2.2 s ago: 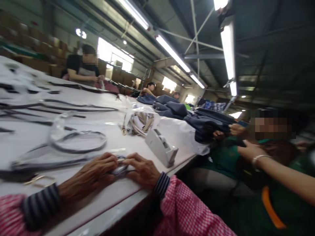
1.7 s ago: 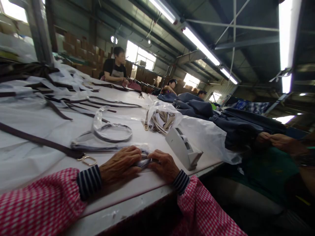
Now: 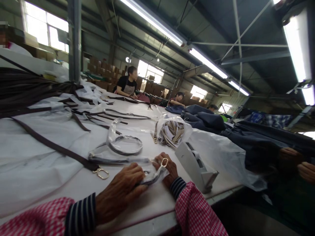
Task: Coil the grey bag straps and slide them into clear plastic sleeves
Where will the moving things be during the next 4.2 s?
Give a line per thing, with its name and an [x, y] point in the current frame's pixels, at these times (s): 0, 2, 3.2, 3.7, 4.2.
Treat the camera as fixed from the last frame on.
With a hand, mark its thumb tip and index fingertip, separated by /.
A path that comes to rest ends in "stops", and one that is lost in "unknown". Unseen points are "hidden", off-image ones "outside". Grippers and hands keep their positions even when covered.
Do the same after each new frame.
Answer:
grey strap in clear plastic sleeve: [148, 176] [148, 185] [145, 162] [138, 169] [137, 170]
white paper strip: hidden hidden [185, 165] [162, 170] [144, 179]
left hand: [147, 184]/[141, 189] [151, 196]/[147, 195] [145, 167]/[139, 174] [143, 159]/[142, 164] [140, 159]/[140, 163]
right hand: [154, 162]/[154, 165] [165, 141]/[168, 139] [184, 173]/[182, 176] [161, 180]/[164, 185] [150, 190]/[149, 197]

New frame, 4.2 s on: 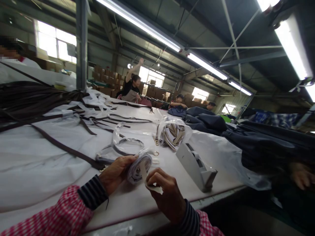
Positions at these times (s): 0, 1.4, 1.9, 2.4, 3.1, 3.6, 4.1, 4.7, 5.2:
grey strap in clear plastic sleeve: [139, 168] [143, 171] [145, 174] [143, 177] [143, 176] [144, 180] [142, 177] [145, 176] [146, 175]
white paper strip: [145, 176] [145, 167] hidden hidden hidden hidden hidden hidden hidden
left hand: [142, 158]/[142, 162] [145, 174]/[140, 181] [147, 181]/[144, 186] [142, 184]/[145, 183] [147, 182]/[146, 178] [150, 184]/[148, 172] [146, 181]/[145, 180] [149, 187]/[150, 185] [150, 187]/[151, 184]
right hand: [151, 186]/[150, 191] [146, 179]/[144, 182] [144, 182]/[146, 183] [144, 181]/[145, 184] [144, 180]/[144, 183] [146, 181]/[146, 184] [148, 179]/[146, 183] [148, 182]/[147, 183] [149, 184]/[145, 184]

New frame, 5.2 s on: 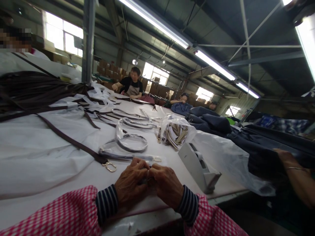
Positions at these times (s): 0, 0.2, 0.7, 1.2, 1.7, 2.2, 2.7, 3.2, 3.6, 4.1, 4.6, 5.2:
grey strap in clear plastic sleeve: [149, 172] [149, 171] [150, 175] [151, 177] [150, 178] [150, 175] [153, 178] [153, 178] [152, 178] stops
left hand: [151, 184]/[153, 182] [152, 185]/[151, 183] [151, 185]/[148, 184] [150, 185]/[146, 185] [145, 186]/[145, 184] [153, 184]/[148, 186] [151, 185]/[150, 186] [153, 185]/[153, 187] [153, 186]/[156, 185] [151, 185]/[154, 184] [152, 184]/[152, 185] [151, 183]/[155, 177]
right hand: [151, 181]/[147, 181] [151, 182]/[147, 183] [149, 183]/[148, 190] [150, 190]/[146, 187] [149, 196]/[147, 183] [147, 180]/[150, 183] [150, 181]/[149, 183] [149, 182]/[152, 182] [149, 184]/[150, 182] [151, 181]/[151, 182] [150, 181]/[150, 183] [152, 178]/[152, 180]

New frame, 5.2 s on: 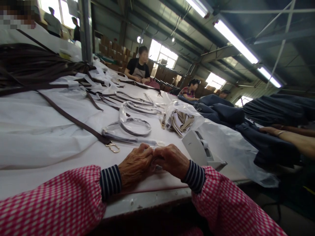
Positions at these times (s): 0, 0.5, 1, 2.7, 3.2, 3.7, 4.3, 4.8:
grey strap in clear plastic sleeve: [155, 164] [155, 163] [153, 158] [151, 159] hidden hidden [184, 144] [184, 146]
white paper strip: hidden hidden hidden [151, 164] hidden hidden [187, 145] [186, 146]
left hand: [153, 165]/[158, 160] [154, 166]/[156, 163] [157, 168]/[154, 167] [150, 164]/[154, 162] unknown
right hand: [155, 162]/[155, 164] [155, 162]/[156, 164] [154, 163]/[155, 170] [179, 167]/[171, 161] [222, 157]/[219, 161] [232, 162]/[230, 166] [224, 177]/[231, 189] [193, 149]/[192, 158]

